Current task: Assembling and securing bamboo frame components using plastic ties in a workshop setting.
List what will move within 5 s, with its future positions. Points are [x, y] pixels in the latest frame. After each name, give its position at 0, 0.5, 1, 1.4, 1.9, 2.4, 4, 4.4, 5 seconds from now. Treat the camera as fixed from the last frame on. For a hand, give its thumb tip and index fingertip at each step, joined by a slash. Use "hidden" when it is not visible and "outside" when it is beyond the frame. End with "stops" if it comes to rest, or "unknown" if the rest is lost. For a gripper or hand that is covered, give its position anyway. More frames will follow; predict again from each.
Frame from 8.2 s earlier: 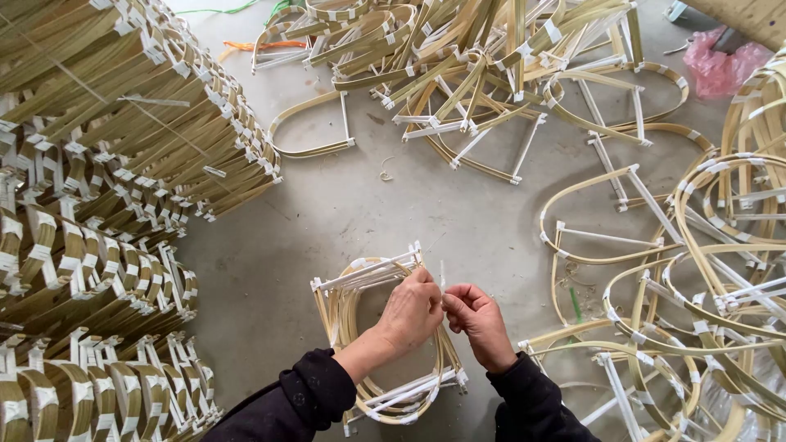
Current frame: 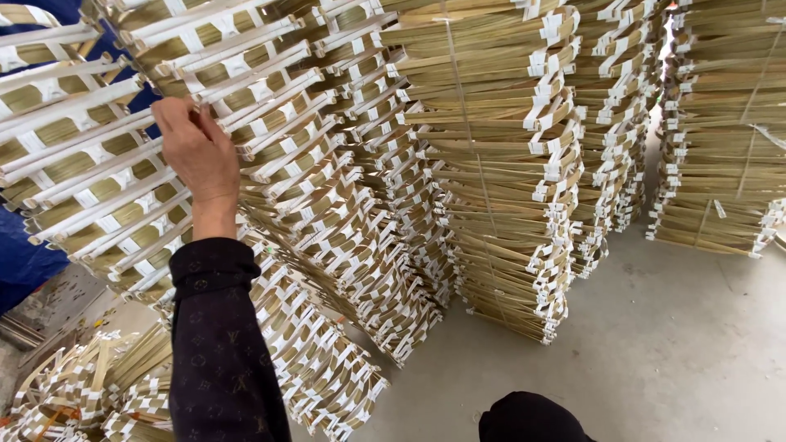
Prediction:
white plastic tie: hidden hidden hidden hidden outside outside outside outside [670, 427]
white plastic tie: hidden hidden hidden hidden outside outside outside outside [698, 426]

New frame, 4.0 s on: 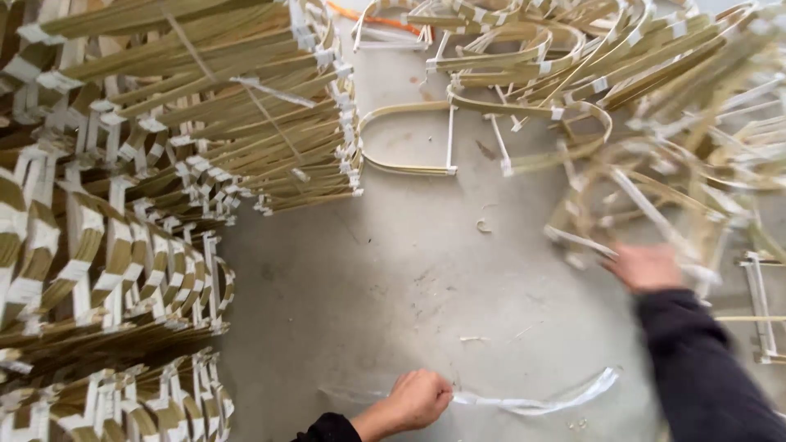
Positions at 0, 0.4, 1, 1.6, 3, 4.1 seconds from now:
white plastic tie: [491, 400] [489, 427] [423, 388] [465, 410] [382, 420] [382, 420]
white plastic tie: [516, 404] [516, 428] [450, 399] [491, 404] [446, 368] [446, 368]
U-shaped bamboo frame: [626, 221] [690, 302] [580, 262] [553, 290] [488, 388] [488, 388]
U-shaped bamboo frame: [409, 138] [409, 138] [448, 148] [554, 200] [472, 396] [476, 378]
left hand: [445, 398]/[442, 403] [436, 405]/[441, 409] [431, 406]/[447, 408] [424, 390]/[428, 388] [437, 351]/[429, 316] [412, 342]/[430, 357]
right hand: [610, 270]/[628, 265] [663, 352]/[680, 325] [469, 207]/[475, 186] [596, 249]/[605, 241] outside/[545, 432] [547, 326]/[532, 327]

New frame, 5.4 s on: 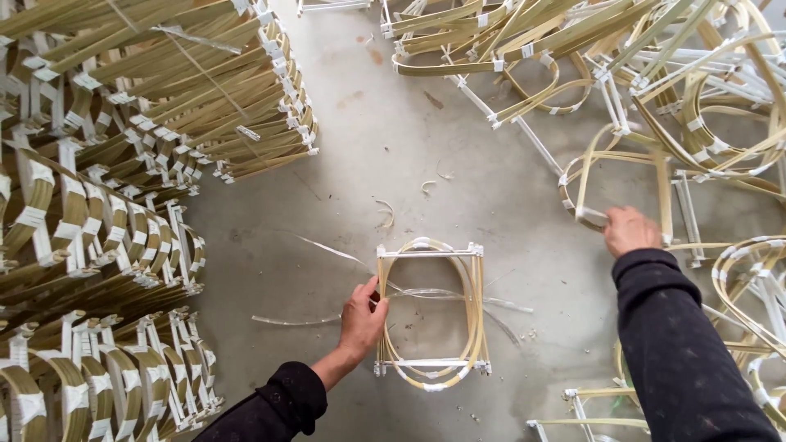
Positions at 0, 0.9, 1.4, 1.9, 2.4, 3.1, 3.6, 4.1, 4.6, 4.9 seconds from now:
U-shaped bamboo frame: [624, 187] [432, 307] hidden hidden hidden hidden hidden hidden hidden hidden
U-shaped bamboo frame: [618, 196] [614, 202] [418, 308] [430, 309] hidden hidden hidden hidden hidden hidden
U-shaped bamboo frame: hidden hidden [696, 276] [712, 264] [511, 263] [434, 306] hidden hidden hidden hidden
U-shaped bamboo frame: hidden hidden hidden hidden [632, 236] [622, 225] [551, 173] [510, 198] [436, 292] [442, 291]
U-shaped bamboo frame: hidden hidden hidden hidden [632, 236] [622, 224] [528, 165] [235, 134] [260, 160] [402, 236]
left hand: [385, 300]/[382, 275] [383, 297]/[382, 264] [350, 268]/[363, 266] [377, 282]/[378, 266] [381, 281]/[379, 268] [384, 287]/[374, 257] [542, 276]/[537, 234] [235, 186]/[219, 148] [253, 217]/[227, 170] [334, 260]/[344, 234]
right hand: [608, 222]/[608, 206] [578, 241]/[584, 223] [482, 335]/[464, 320] [641, 281]/[643, 270] [621, 194]/[592, 184] [619, 232]/[620, 228] [593, 214]/[591, 200] [576, 249]/[587, 225] [502, 304]/[495, 295] [507, 296]/[493, 258]

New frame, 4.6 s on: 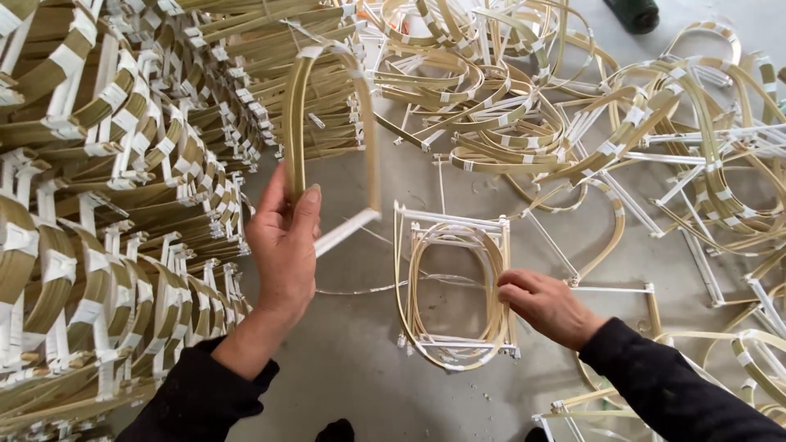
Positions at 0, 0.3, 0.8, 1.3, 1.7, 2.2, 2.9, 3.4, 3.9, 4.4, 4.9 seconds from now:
white plastic tie: [362, 291] [362, 291] [362, 291] [362, 291] [362, 291] [362, 291] [362, 291] [362, 291] [362, 291] [362, 291] [278, 318]
U-shaped bamboo frame: [329, 147] [428, 228] [458, 284] hidden hidden hidden hidden hidden hidden hidden hidden
U-shaped bamboo frame: [571, 227] [571, 227] [571, 227] [581, 207] [585, 223] [496, 216] [470, 268] hidden hidden hidden hidden
stack of bamboo frames: [454, 292] [454, 292] [454, 292] [454, 292] [454, 292] [454, 292] [467, 273] [458, 280] [417, 296] [387, 304] [318, 320]
left hand: [315, 194]/[297, 157] [369, 243]/[378, 224] [410, 288]/[393, 259] [408, 288]/[401, 253] [405, 290]/[399, 255] [411, 291]/[403, 259] [418, 263]/[395, 250] [390, 271]/[405, 278] [358, 285]/[380, 291] [349, 291]/[355, 296] [353, 296]/[359, 305]
right hand: [510, 302]/[504, 293] [515, 295]/[502, 261] [561, 259]/[565, 236] [585, 257]/[584, 249] [603, 226]/[597, 220] [570, 287]/[556, 262] [515, 263]/[503, 247] [501, 276]/[487, 276] [464, 293]/[451, 289] [479, 312]/[468, 318] [444, 413]/[418, 370]

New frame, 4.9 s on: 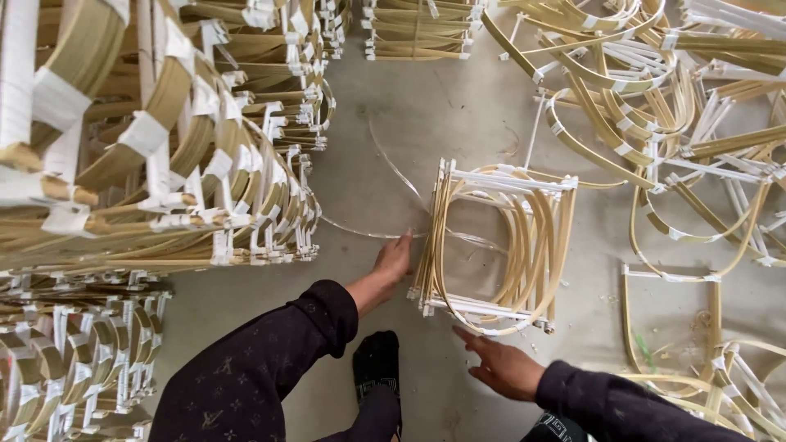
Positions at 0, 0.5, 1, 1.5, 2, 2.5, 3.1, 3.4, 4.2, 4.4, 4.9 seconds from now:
white plastic tie: [381, 235] [387, 231] [385, 242] [410, 267] [416, 257] [442, 257] [507, 262] [494, 260] [511, 256] [493, 251] [485, 256]
left hand: [408, 231]/[408, 242] [410, 234]/[413, 242] [410, 264]/[410, 246] [393, 264]/[395, 260] [396, 257]/[396, 251] [394, 252]/[402, 257] [455, 253]/[457, 248] [455, 253]/[448, 253] [450, 267]/[465, 258] [431, 253]/[442, 251] [420, 232]/[422, 249]
right hand: [472, 370]/[458, 322] [478, 365]/[467, 327] [477, 309]/[466, 293] [464, 250]/[466, 252] [480, 284]/[483, 276] [487, 266]/[474, 257] [467, 269]/[460, 262] [460, 244]/[455, 241] [465, 254]/[455, 256] [470, 240]/[467, 247] [479, 225]/[474, 237]

